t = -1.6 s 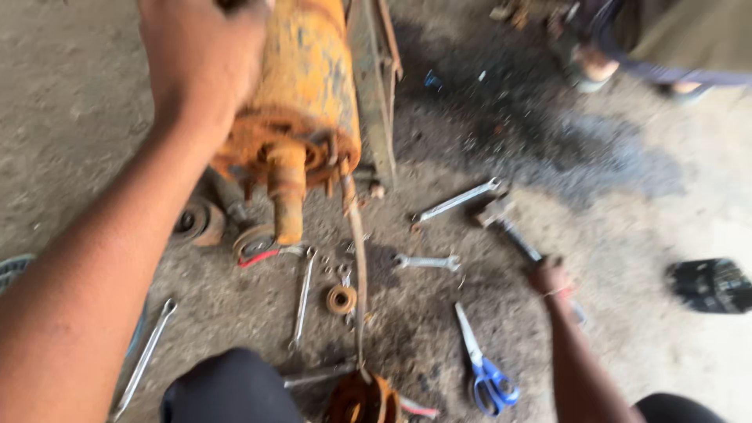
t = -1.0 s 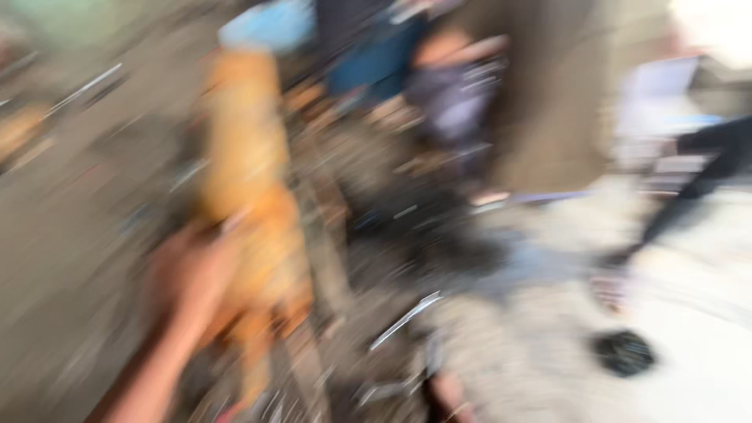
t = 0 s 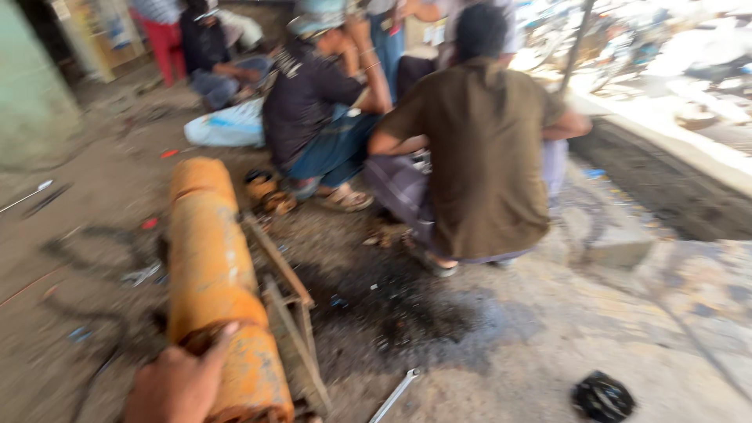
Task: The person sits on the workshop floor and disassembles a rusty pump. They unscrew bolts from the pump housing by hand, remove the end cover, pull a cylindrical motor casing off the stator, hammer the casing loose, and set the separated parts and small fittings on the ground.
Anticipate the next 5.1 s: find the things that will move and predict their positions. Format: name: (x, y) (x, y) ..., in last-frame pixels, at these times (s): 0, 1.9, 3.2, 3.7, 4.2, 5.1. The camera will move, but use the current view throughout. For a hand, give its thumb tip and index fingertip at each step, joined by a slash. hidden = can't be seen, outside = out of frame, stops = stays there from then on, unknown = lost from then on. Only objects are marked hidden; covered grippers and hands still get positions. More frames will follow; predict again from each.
steel sledge hammer: hidden hidden (406, 314) (425, 306) (421, 316) (423, 317)
orange cup-shaped motor casing: (241, 376) outside outside outside outside outside
left hand: (230, 329)/(177, 368) (195, 402)/outside outside outside outside outside

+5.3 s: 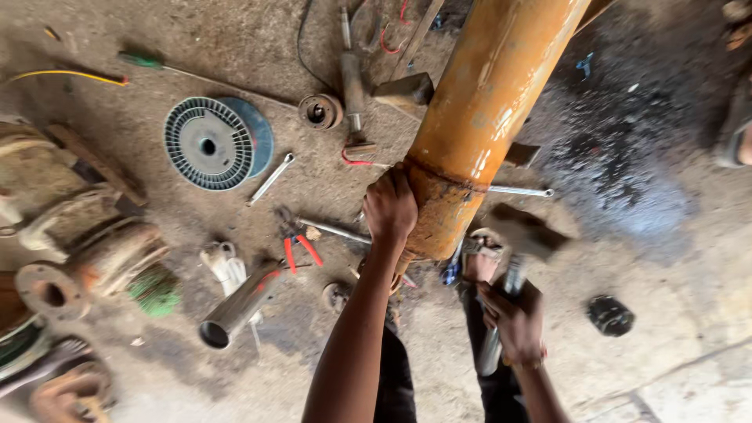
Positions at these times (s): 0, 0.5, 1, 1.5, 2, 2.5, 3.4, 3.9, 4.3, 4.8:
steel sledge hammer: (515, 276) (547, 303) (474, 270) (534, 274) (496, 285) (542, 202) (463, 132) (509, 177) (522, 214) (551, 273)
orange cup-shaped motor casing: (439, 217) (417, 221) (410, 224) (421, 221) (442, 222) (440, 203) (455, 196) (449, 201) (440, 208) (429, 220)
left hand: (401, 174)/(400, 183) (380, 188)/(379, 175) (371, 186)/(371, 174) (386, 182)/(384, 175) (407, 174)/(407, 187) (447, 230)/(395, 187) (465, 241)/(410, 192) (460, 246)/(410, 198) (448, 243)/(402, 195) (431, 243)/(404, 201)
right hand: (494, 292)/(499, 287) (497, 286)/(497, 303) (480, 290)/(483, 294) (496, 277)/(505, 287) (486, 293)/(498, 305) (511, 231)/(538, 218) (471, 149)/(476, 117) (531, 207)/(527, 175) (532, 247)/(543, 236) (496, 282)/(509, 296)

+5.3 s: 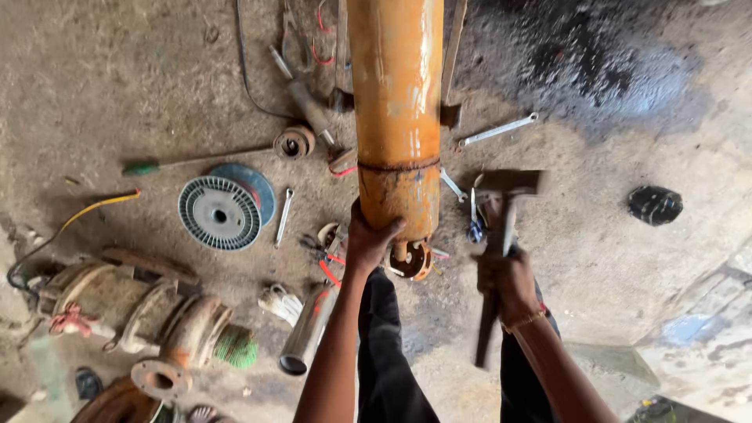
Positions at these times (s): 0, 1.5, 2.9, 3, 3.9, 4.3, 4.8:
steel sledge hammer: (503, 233) (491, 177) (467, 171) stops
orange cup-shaped motor casing: (399, 202) (396, 210) (401, 215) (401, 216) (412, 220) (413, 219) (417, 218)
left hand: (403, 221)/(374, 192) (401, 232)/(376, 198) (350, 179)/(374, 170) (350, 178)/(376, 171) (360, 191)/(374, 206) (361, 187)/(374, 200) (364, 190)/(369, 189)
right hand: (469, 255)/(478, 259) (476, 199)/(490, 197) (445, 168)/(419, 165) (446, 170)/(420, 165) (453, 174)/(430, 169) (454, 175)/(436, 168) (452, 181)/(438, 170)

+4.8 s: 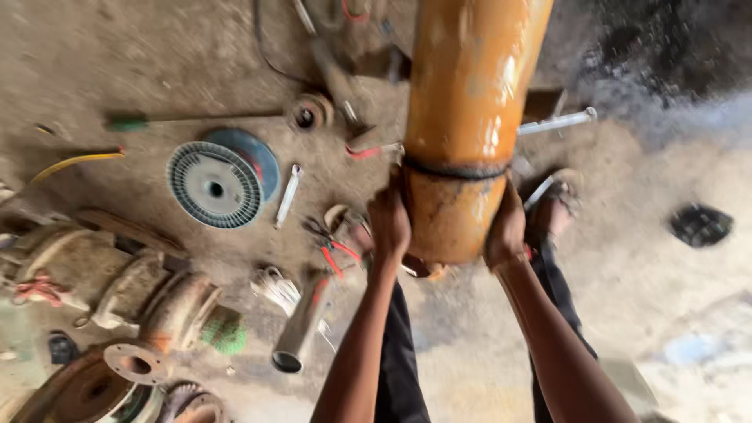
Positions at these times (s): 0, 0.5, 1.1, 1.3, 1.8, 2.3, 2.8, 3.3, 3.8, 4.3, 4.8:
orange cup-shaped motor casing: (452, 219) (450, 224) (447, 226) (450, 224) (443, 229) (436, 226) (438, 227) (443, 235) (440, 240) (440, 259) (443, 258)
left hand: (392, 179)/(396, 177) (392, 178)/(404, 199) (391, 180)/(403, 209) (391, 179)/(405, 208) (389, 188)/(399, 204) (379, 167)/(410, 157) (383, 174)/(409, 183) (384, 178)/(398, 199) (390, 197)/(398, 208) (389, 219)/(395, 224) (381, 209)/(404, 204)
right hand: (503, 181)/(484, 164) (508, 190)/(494, 171) (501, 199)/(500, 176) (497, 199)/(494, 177) (496, 207)/(499, 185) (505, 176)/(471, 160) (508, 178)/(474, 161) (497, 192)/(480, 171) (503, 201)/(475, 192) (490, 231)/(475, 215) (496, 199)/(463, 189)

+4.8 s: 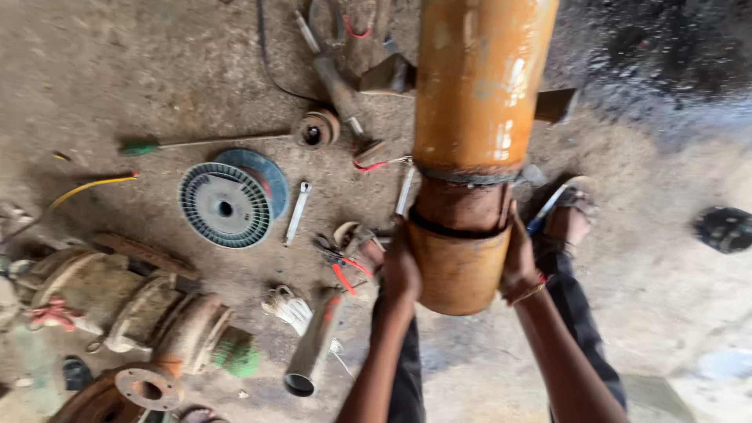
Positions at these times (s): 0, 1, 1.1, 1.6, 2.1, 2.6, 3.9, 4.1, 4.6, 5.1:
orange cup-shaped motor casing: (457, 269) (457, 303) (458, 302) (478, 305) (494, 326) (499, 318) (460, 302) (460, 308) (467, 306) (460, 304)
rusty round end cover: (452, 313) (452, 313) (452, 313) (452, 313) (452, 313) (452, 313) (517, 273) (516, 268) (514, 268) (507, 263)
rust-stained power cable: hidden (499, 241) (499, 241) (499, 241) (499, 241) (499, 241) (499, 241) (499, 241) (499, 241) (481, 266)
left hand: (391, 221)/(414, 216) (407, 279)/(413, 268) (409, 281)/(416, 267) (426, 290)/(440, 279) (452, 322)/(458, 310) (461, 318)/(460, 303) (443, 321)/(433, 293) (440, 331)/(430, 298) (447, 328)/(436, 295) (456, 320)/(435, 277)
right hand: (509, 206)/(474, 198) (514, 272)/(493, 257) (512, 275)/(496, 259) (518, 280)/(514, 259) (532, 296)/(525, 280) (536, 288)/(521, 269) (490, 285)/(486, 270) (486, 271)/(482, 264) (490, 280)/(486, 269) (475, 276)/(469, 280)

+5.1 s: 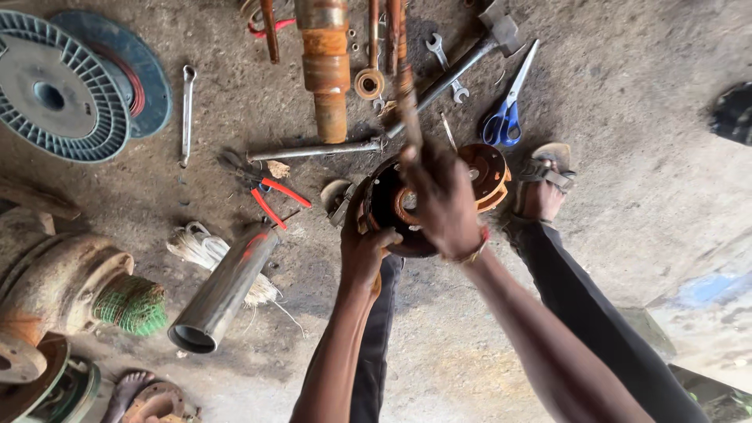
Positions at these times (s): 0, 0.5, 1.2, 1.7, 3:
orange cup-shaped motor casing: (394, 206) (402, 164) (390, 136) (390, 136) (420, 96)
rusty round end cover: (483, 176) (483, 176) (483, 176) (460, 154) (466, 191)
rust-stained power cable: (409, 118) (436, 109) (429, 57) stops
left hand: (395, 235)/(369, 181) (387, 182)/(389, 171) (410, 198)/(401, 191) (449, 149)/(436, 131) (459, 183)/(433, 165)
right hand: (409, 153)/(404, 166) (454, 160)/(441, 191) (456, 153)/(452, 131) (460, 188)/(442, 148) (459, 130)/(458, 124)

